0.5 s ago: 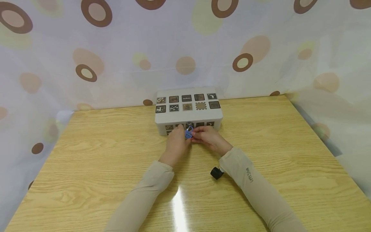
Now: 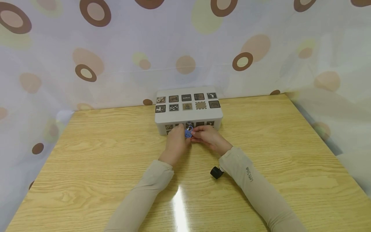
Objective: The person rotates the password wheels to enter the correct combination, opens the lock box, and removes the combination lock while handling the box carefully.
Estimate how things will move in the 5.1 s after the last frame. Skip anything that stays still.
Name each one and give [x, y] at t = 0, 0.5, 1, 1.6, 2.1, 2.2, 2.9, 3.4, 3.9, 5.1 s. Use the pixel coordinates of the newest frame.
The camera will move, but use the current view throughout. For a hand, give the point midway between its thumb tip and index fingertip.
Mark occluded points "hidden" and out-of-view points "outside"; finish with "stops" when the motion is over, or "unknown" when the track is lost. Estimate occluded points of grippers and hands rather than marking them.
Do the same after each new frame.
small blue combination padlock: [188, 133] [188, 133] [188, 133] [188, 132] [190, 133] [190, 133] [193, 132] [197, 136] [202, 138] [222, 140]
left hand: [191, 134] [191, 134] [190, 134] [190, 133] [191, 133] [191, 132] [193, 133] [198, 137] [206, 137] [224, 139]
right hand: [195, 133] [195, 133] [196, 132] [195, 133] [196, 133] [196, 134] [199, 134] [204, 135] [209, 137] [229, 135]

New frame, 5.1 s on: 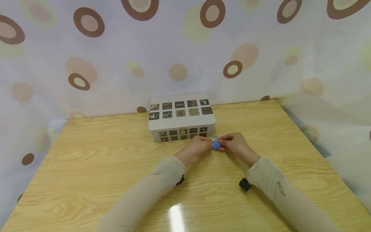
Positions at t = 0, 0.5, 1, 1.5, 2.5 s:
small blue combination padlock: [216, 144] [220, 144] [223, 145] stops
left hand: [217, 143] [221, 143] stops

